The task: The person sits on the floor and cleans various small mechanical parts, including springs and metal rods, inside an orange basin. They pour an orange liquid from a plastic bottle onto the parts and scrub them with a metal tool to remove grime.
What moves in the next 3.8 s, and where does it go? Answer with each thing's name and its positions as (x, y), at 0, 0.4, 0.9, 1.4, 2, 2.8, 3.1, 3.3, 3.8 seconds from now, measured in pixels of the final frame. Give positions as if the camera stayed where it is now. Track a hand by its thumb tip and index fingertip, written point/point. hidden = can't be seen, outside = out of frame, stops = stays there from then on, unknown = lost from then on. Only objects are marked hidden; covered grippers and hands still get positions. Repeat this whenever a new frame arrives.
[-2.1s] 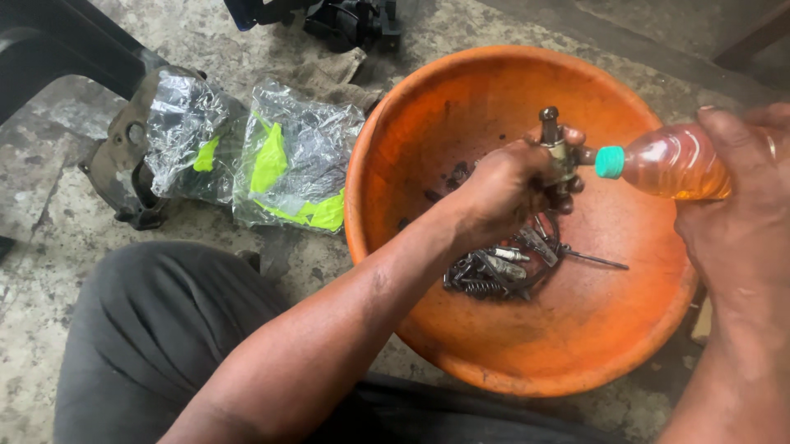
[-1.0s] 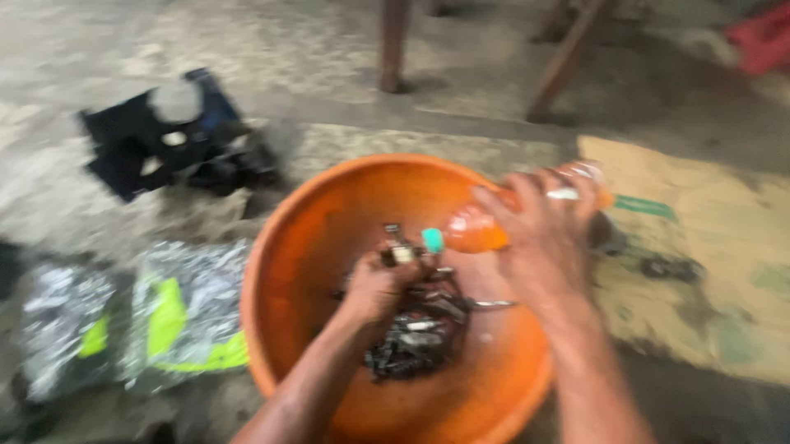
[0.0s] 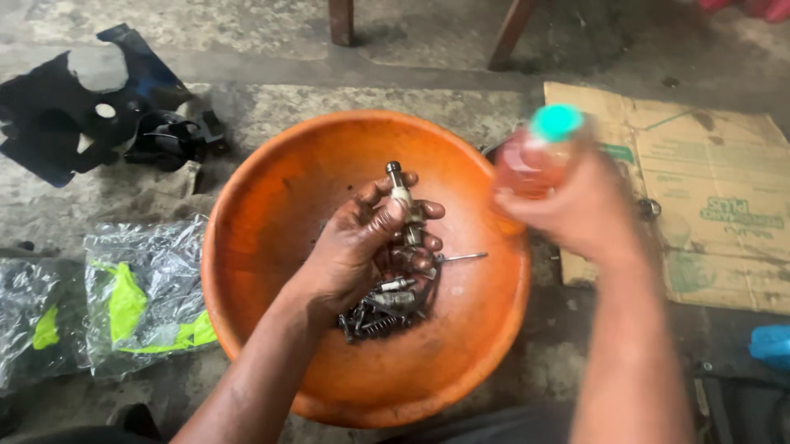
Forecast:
plastic bottle of orange liquid with green cap: (531, 170) (598, 243) (585, 277) stops
metal chain tensioner with flange and plunger: (402, 203) (375, 200) (359, 211) (371, 190) (342, 217) (333, 213) stops
flat metal scraper blade: (404, 267) (404, 267) (404, 267) (404, 267) (389, 194) (345, 215) (357, 215) (383, 187) (400, 180)
left hand: (400, 208)/(411, 186) (386, 223)/(384, 187) (381, 225)/(367, 185) (367, 202)/(346, 174) (312, 171)/(334, 172) (282, 167)/(308, 146) (294, 163)/(311, 147) (289, 164)/(308, 149) (298, 162)/(313, 149)
right hand: (501, 203)/(548, 134) (593, 246)/(603, 223) (586, 228)/(625, 178) (411, 278)/(422, 261) (420, 198)/(428, 176) (361, 217)/(368, 209) (376, 224)/(376, 218) (398, 203)/(394, 188) (410, 201)/(410, 182)

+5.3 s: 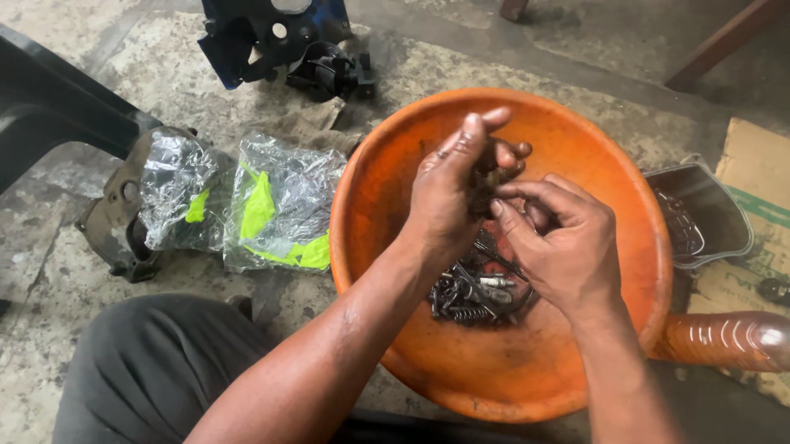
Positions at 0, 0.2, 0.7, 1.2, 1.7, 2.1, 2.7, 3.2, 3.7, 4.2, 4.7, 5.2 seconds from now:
metal chain tensioner with flange and plunger: (485, 187) (493, 190) (493, 181) (533, 162) (522, 164) (525, 174) (545, 216) (518, 189) (508, 193) (509, 215) (514, 226) (515, 234)
flat metal scraper blade: (533, 212) (539, 208) (552, 198) (565, 188) (565, 175) (562, 182) (614, 158) (562, 185) (557, 201) (547, 207) (617, 166) (553, 192)
left hand: (470, 120)/(508, 115) (492, 131)/(522, 122) (483, 136)/(511, 117) (510, 155)/(520, 133) (507, 164)/(530, 135) (508, 164)/(535, 142) (533, 184)/(562, 185) (487, 135)/(531, 177) (475, 124)/(522, 177) (494, 133)/(516, 206) (503, 149)/(489, 217) (511, 162)/(508, 231)
right hand: (498, 207)/(503, 190) (505, 206)/(507, 200) (543, 223)/(557, 199) (527, 181)/(520, 179) (572, 182)/(569, 152) (554, 183)/(560, 154) (599, 165)/(606, 141) (566, 191)/(567, 167) (543, 192)/(546, 174) (522, 196)/(525, 174) (597, 194)/(592, 174) (533, 228)/(533, 213)

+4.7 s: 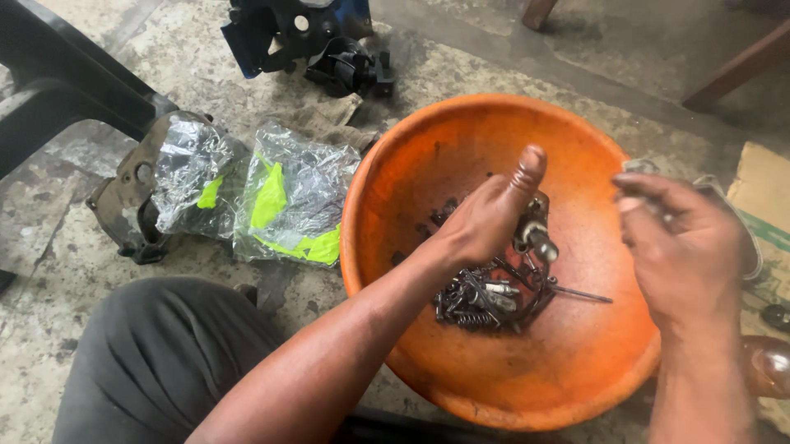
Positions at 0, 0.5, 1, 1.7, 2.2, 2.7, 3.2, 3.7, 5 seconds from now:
metal chain tensioner with flange and plunger: (533, 231) (536, 238) (523, 235) (529, 258) (513, 277) (524, 244) (515, 233) (524, 233) (517, 225)
flat metal scraper blade: (642, 176) (575, 199) (652, 174) (573, 207) (542, 230) (677, 167) (558, 202) (557, 205) (547, 215)
left hand: (529, 152)/(506, 221) (540, 166)/(526, 235) (521, 161)/(530, 224) (536, 210)/(541, 225) (530, 258)/(534, 262) (531, 193)/(524, 230) (527, 167)/(538, 215) (530, 157)/(530, 222) (526, 144)/(536, 207)
right hand: (619, 204)/(615, 183) (553, 233)/(553, 219) (635, 199)/(637, 206) (547, 260)/(530, 224) (531, 273)/(523, 253) (656, 205)/(641, 212) (533, 220)/(535, 198) (536, 218)/(536, 212) (536, 216)/(534, 191)

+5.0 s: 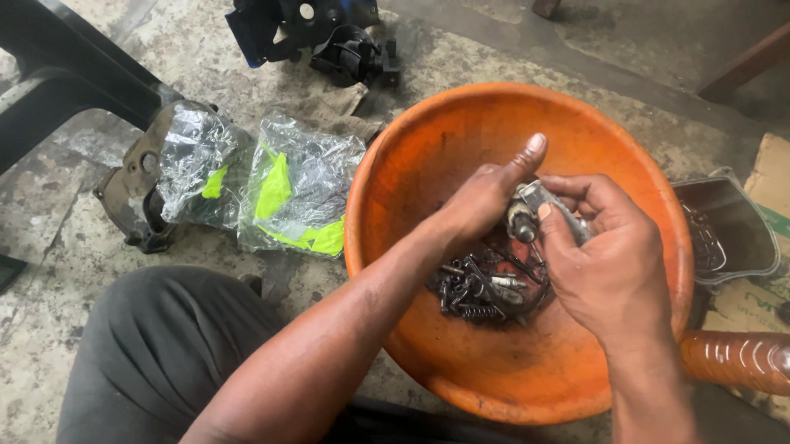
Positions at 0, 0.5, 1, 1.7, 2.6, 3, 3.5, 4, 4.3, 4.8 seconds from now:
metal chain tensioner with flange and plunger: (522, 220) (516, 203) (520, 208) (518, 209) (523, 185) (513, 180) (509, 177) (505, 176) (508, 177) (511, 176)
flat metal scraper blade: (553, 210) (553, 191) (582, 214) (570, 233) hidden hidden hidden hidden hidden hidden
left hand: (532, 137)/(542, 201) (531, 131)/(540, 193) (534, 134)/(530, 198) (537, 140)/(523, 202) (512, 134)/(515, 176) (504, 141)/(517, 175) (501, 141)/(516, 166) (503, 143)/(509, 174) stops
right hand: (541, 210)/(539, 185) (558, 202)/(554, 171) (552, 225)/(557, 191) (552, 236)/(567, 232) (547, 184)/(551, 165) (541, 186)/(543, 170) (536, 185)/(541, 172) (531, 192)/(534, 183) stops

